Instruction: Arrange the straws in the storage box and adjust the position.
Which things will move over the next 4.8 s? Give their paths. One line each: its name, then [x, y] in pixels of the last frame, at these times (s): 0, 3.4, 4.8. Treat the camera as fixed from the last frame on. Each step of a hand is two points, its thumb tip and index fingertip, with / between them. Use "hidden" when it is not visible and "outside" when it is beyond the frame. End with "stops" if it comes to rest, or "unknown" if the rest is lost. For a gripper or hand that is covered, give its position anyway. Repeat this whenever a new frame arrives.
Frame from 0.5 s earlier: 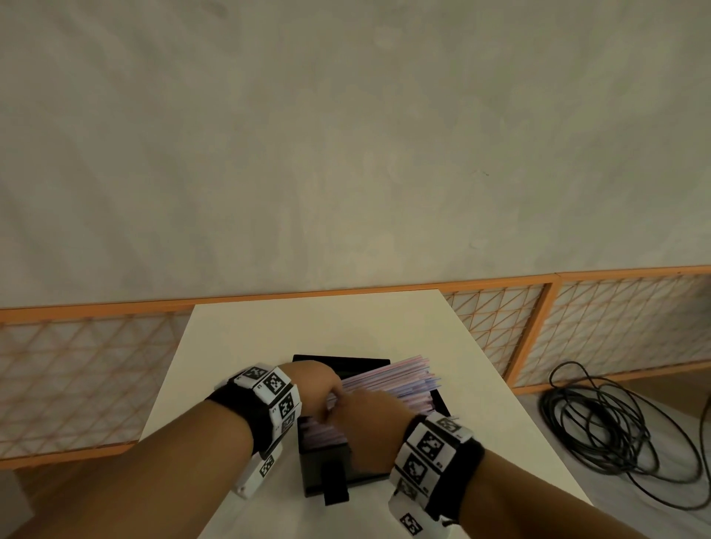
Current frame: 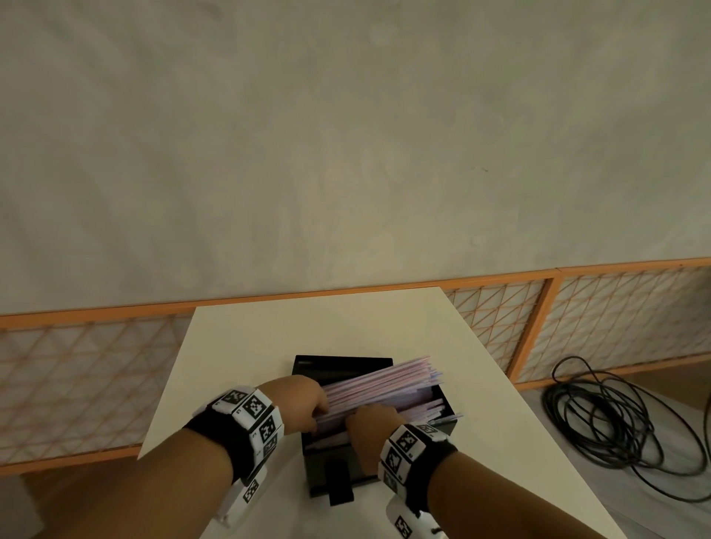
bunch of pink and purple straws: [378, 398] [335, 431] [326, 437]
left hand: [315, 422]/[319, 413] [274, 501]/[268, 501] [278, 407]/[304, 406]
right hand: [368, 449]/[360, 435] [336, 387]/[340, 387] [358, 440]/[351, 438]

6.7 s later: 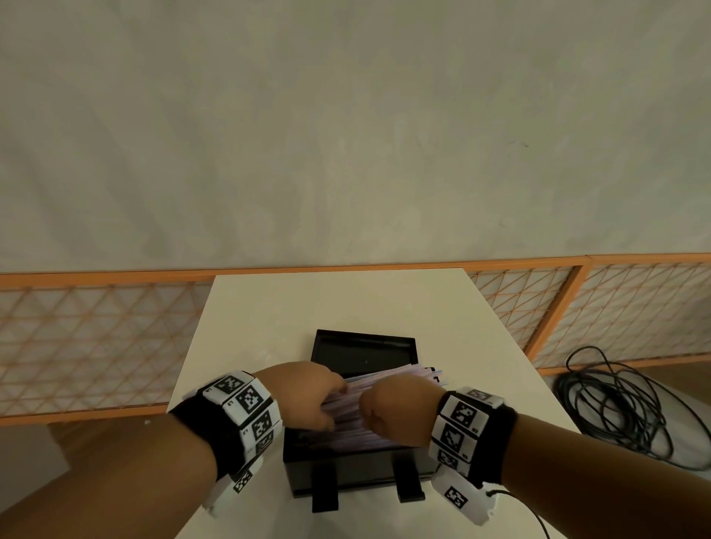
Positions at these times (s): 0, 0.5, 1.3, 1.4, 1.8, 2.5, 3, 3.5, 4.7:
left hand: [332, 424]/[341, 394] [325, 410]/[344, 402] [339, 406]/[343, 400] [330, 405]/[335, 406] [328, 421]/[341, 418] [321, 411]/[332, 414] [327, 427]/[326, 421] [312, 419]/[321, 425] [318, 410]/[324, 416]
right hand: [366, 413]/[375, 413] [355, 490]/[365, 472] [355, 443]/[349, 437] [347, 451]/[333, 421] [348, 462]/[345, 437] [358, 460]/[347, 402] [361, 461]/[369, 398] [360, 471]/[382, 395] [343, 465]/[357, 441]

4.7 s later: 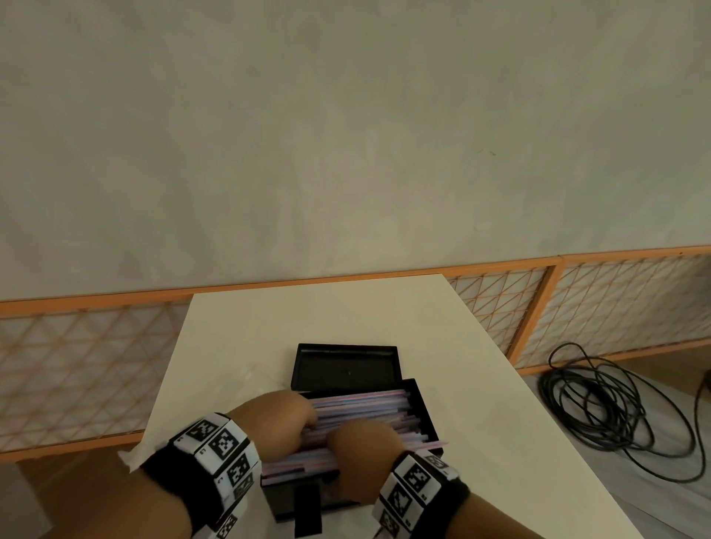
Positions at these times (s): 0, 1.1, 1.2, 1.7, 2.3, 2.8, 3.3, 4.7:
left hand: [298, 427]/[304, 432] [268, 463]/[280, 454] [275, 442]/[291, 439] [301, 442]/[310, 411] [309, 480]/[310, 435] [321, 466]/[313, 453] [311, 448]/[310, 446] [304, 446]/[313, 429]
right hand: [325, 482]/[339, 455] [330, 478]/[342, 473] [320, 490]/[328, 477] [335, 449]/[360, 411] [318, 479]/[345, 417] [345, 471]/[355, 448] [329, 447]/[335, 435] [335, 456]/[346, 473]

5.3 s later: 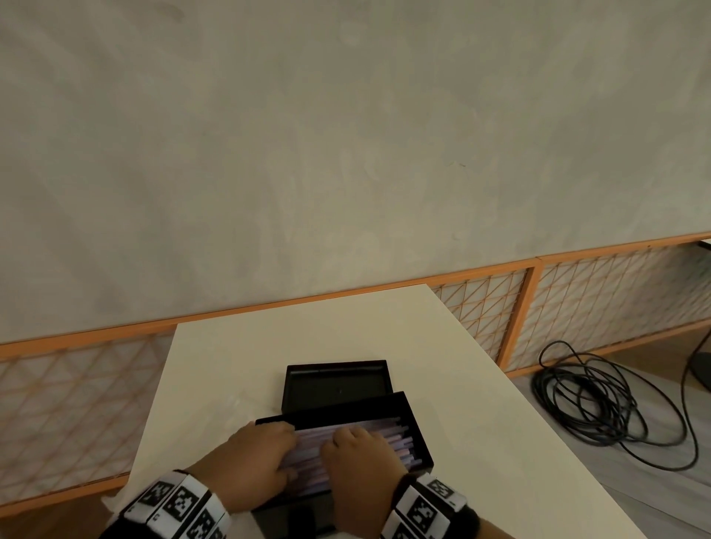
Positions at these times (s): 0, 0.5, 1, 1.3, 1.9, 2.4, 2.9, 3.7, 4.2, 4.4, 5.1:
black storage box: [340, 468] [337, 471] [343, 443] [343, 460] [343, 454] [343, 453] [342, 455] [340, 427] [343, 437] [345, 456] [340, 469]
bunch of pink and purple straws: [341, 453] [334, 454] [340, 440] [340, 454] [340, 451] [337, 447] [334, 438] [339, 424] [342, 429] [346, 440] [338, 446]
left hand: [298, 467]/[303, 449] [250, 466]/[246, 443] [264, 456]/[283, 454] [260, 471]/[277, 472] [259, 470]/[283, 461] [263, 500]/[282, 493] [254, 445]/[252, 461] [253, 427]/[265, 431] [263, 438]/[275, 439] [259, 453]/[263, 465] [283, 450]/[287, 453]
right hand: [333, 484]/[333, 451] [389, 420]/[393, 407] [426, 429]/[433, 445] [428, 442]/[434, 457] [423, 431]/[431, 451] [404, 397]/[410, 415] [432, 416]/[430, 436] [430, 434]/[416, 432] [425, 418]/[417, 417] [427, 421]/[420, 425] [377, 437]/[366, 425]

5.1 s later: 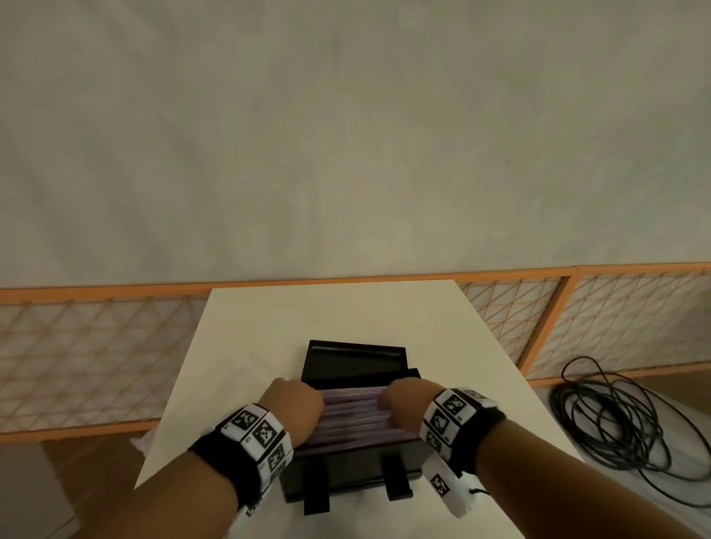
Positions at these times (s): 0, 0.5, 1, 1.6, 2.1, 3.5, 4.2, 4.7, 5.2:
left hand: [302, 413]/[305, 417] [300, 410]/[307, 410] [304, 431]/[306, 420] [325, 442]/[326, 407] [322, 441]/[323, 415] [322, 423]/[320, 396] [318, 431]/[325, 402] [313, 418]/[312, 412] [315, 410]/[320, 401]
right hand: [391, 416]/[382, 403] [391, 410]/[389, 408] [394, 414]/[386, 407] [348, 464]/[353, 422] [360, 465]/[360, 423] [368, 413]/[365, 392] [383, 426]/[363, 388] [357, 431]/[347, 419] [366, 487]/[367, 468]

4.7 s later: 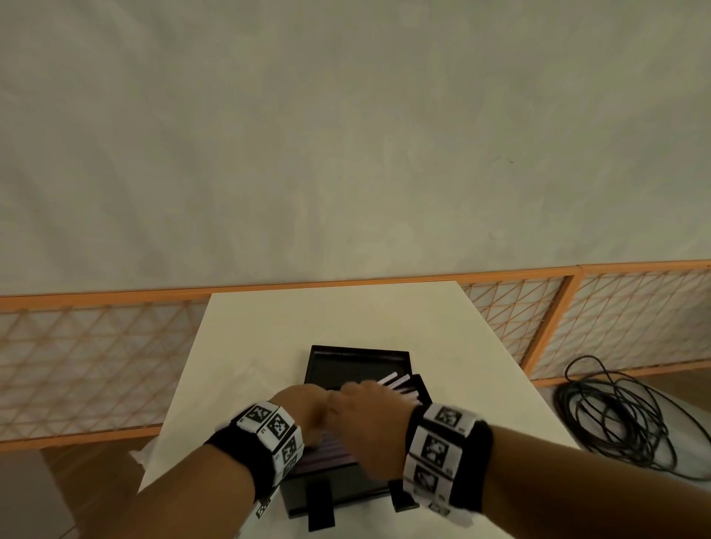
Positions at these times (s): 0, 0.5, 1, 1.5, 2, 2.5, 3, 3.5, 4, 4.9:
black storage box: [358, 448] [358, 448] [358, 448] [358, 448] [358, 448] [361, 438] [360, 422] [363, 427] [364, 435] [368, 448]
bunch of pink and purple straws: [350, 428] [362, 415] [346, 439] [352, 422] [357, 435] [357, 426] [355, 416] [357, 414] [362, 420] [364, 432]
left hand: [316, 428]/[316, 422] [319, 420]/[324, 410] [319, 420]/[332, 415] [316, 421]/[316, 420] [292, 397]/[290, 389] [270, 443]/[272, 451] [277, 422]/[280, 439] [287, 408]/[283, 424] [290, 409]/[281, 422] [288, 431]/[284, 434]
right hand: [363, 443]/[352, 431] [373, 500]/[373, 480] [362, 481]/[361, 443] [362, 500]/[347, 442] [417, 384]/[439, 396] [442, 403]/[454, 425] [439, 394]/[447, 414] [435, 417]/[440, 424] [441, 443]/[448, 435] [444, 410]/[440, 404]

